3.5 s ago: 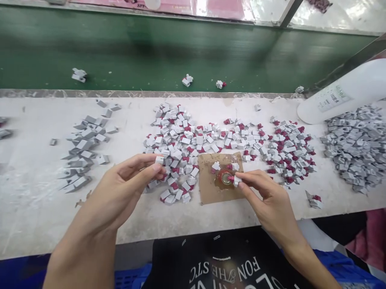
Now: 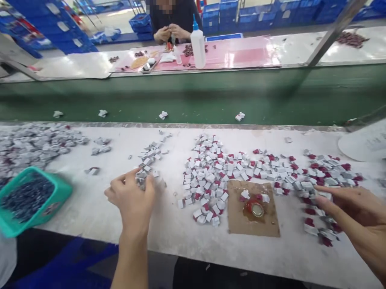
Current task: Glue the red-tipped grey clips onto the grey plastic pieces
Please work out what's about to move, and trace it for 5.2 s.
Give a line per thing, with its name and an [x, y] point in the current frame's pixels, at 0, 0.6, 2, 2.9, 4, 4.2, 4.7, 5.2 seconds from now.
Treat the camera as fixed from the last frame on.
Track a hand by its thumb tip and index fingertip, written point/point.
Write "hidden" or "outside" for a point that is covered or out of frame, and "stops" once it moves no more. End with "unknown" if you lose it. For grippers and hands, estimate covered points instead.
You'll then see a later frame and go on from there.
red-tipped grey clip: [298, 182] [288, 232] [282, 208] [267, 202] [256, 112] [249, 114] stops
grey plastic piece: hidden [155, 175] [224, 184] [258, 198] [256, 113] [181, 115] stops
red-tipped grey clip: hidden [336, 125] [336, 125] [336, 125] [291, 173] [299, 187] [289, 213] [281, 215]
grey plastic piece: hidden hidden hidden hidden hidden hidden [136, 192] [149, 175]
left hand: [151, 172]/[145, 168] [157, 171]/[155, 171] [246, 196]/[242, 188] [272, 203]/[274, 201] [261, 118]/[260, 111] [254, 131]/[252, 122] [147, 190]/[140, 185] [159, 177]/[152, 177]

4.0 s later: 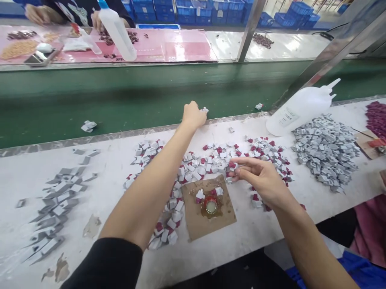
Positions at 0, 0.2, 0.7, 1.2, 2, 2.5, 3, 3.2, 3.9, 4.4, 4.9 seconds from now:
red-tipped grey clip: [205, 110] [26, 162] stops
grey plastic piece: [203, 112] [23, 167] stops
red-tipped grey clip: [232, 168] [238, 181] [237, 206] [227, 214] [218, 221] [225, 207] [210, 209] [199, 195] [202, 112] [203, 113] [154, 136]
grey plastic piece: hidden hidden [17, 276] [45, 237] [168, 222] [209, 213] [203, 210] [190, 198] [203, 113] [202, 114] [151, 138]
red-tipped grey clip: [259, 106] [259, 106] [259, 106] [259, 106] [259, 106] [259, 106] [259, 106] [259, 106] [226, 132] [243, 182] [244, 200]
left hand: [205, 117]/[203, 110] [196, 132]/[193, 123] [54, 252]/[41, 249] [74, 225]/[59, 229] [184, 209]/[183, 203] [221, 203]/[224, 198] [213, 203]/[218, 201] [203, 190]/[206, 187] [204, 112]/[201, 112] [202, 116]/[198, 109] [91, 222]/[86, 213]
right hand: [230, 169]/[227, 163] [235, 183]/[232, 175] [242, 209]/[240, 203] [235, 213]/[230, 209] [226, 211]/[221, 210] [233, 200]/[229, 196] [219, 202]/[213, 201] [208, 184]/[200, 182] [217, 132]/[217, 129] [240, 183]/[236, 177] [246, 210]/[244, 201]

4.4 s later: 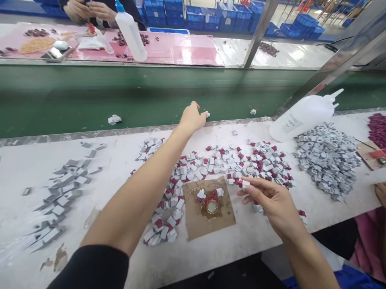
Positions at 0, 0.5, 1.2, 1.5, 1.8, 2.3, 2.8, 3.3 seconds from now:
red-tipped grey clip: [207, 114] [162, 132] stops
grey plastic piece: [206, 115] [159, 133] stops
red-tipped grey clip: [243, 184] [238, 206] [213, 217] [212, 215] [212, 218] [221, 204] [219, 203] [190, 184]
grey plastic piece: hidden hidden [94, 212] [96, 224] [108, 219] [189, 208] [209, 200] [184, 187]
left hand: [206, 117]/[202, 110] [92, 213]/[88, 204] [104, 211]/[90, 216] [109, 223]/[98, 224] [110, 223]/[105, 216] [196, 210]/[195, 202] [214, 201]/[216, 195] [191, 188]/[192, 181]
right hand: [241, 183]/[237, 178] [245, 211]/[243, 202] [224, 214]/[216, 212] [224, 214]/[214, 213] [225, 215]/[215, 214] [226, 201]/[220, 193] [224, 199]/[218, 193] [200, 165]/[192, 154]

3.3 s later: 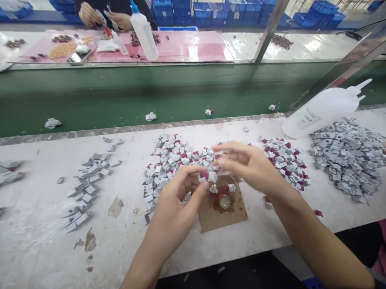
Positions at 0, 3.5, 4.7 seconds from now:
red-tipped grey clip: [208, 176] [83, 128] [83, 128]
grey plastic piece: [202, 178] [79, 130] [79, 130]
red-tipped grey clip: [209, 112] [233, 205] [247, 191]
grey plastic piece: hidden [132, 201] [237, 190]
left hand: [207, 181]/[208, 175] [139, 205]/[130, 197] [237, 190]/[240, 185]
right hand: [215, 159]/[207, 149] [241, 208]/[232, 206] [249, 191]/[246, 184]

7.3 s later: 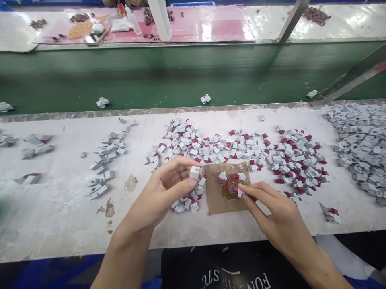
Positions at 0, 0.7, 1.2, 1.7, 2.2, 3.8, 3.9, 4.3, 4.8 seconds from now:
red-tipped grey clip: [238, 191] [255, 176] [262, 177] [264, 178] [261, 175] hidden hidden hidden hidden
grey plastic piece: [195, 172] [240, 173] [248, 176] [253, 180] [251, 177] hidden hidden hidden hidden
left hand: [200, 179]/[199, 173] [247, 177]/[248, 174] [253, 181]/[256, 178] [259, 183]/[267, 179] [253, 181]/[264, 176] unknown
right hand: [245, 197]/[233, 188] [257, 177]/[253, 167] [259, 179]/[258, 171] [263, 181]/[263, 172] [257, 177]/[258, 175] unknown

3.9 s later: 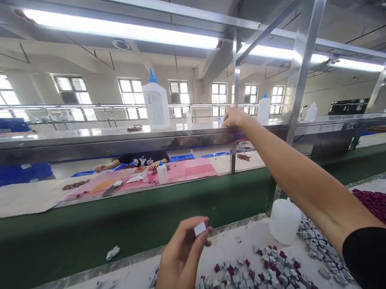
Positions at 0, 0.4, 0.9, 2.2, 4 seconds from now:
red-tipped grey clip: [206, 224] [203, 219] hidden hidden [185, 227]
grey plastic piece: [200, 229] [196, 224] [210, 248] [214, 272] [184, 228]
red-tipped grey clip: hidden [255, 180] [247, 236] [241, 260] hidden
white wiping cloth: hidden [205, 173] [215, 228] [223, 254] hidden
left hand: [205, 223]/[206, 221] [204, 221]/[208, 213] [214, 235]/[219, 224] [218, 260]/[226, 250] [187, 218]/[181, 218]
right hand: [218, 115]/[220, 113] [222, 167]/[222, 173] [213, 244]/[219, 228] [224, 268]/[219, 253] [244, 148]/[248, 152]

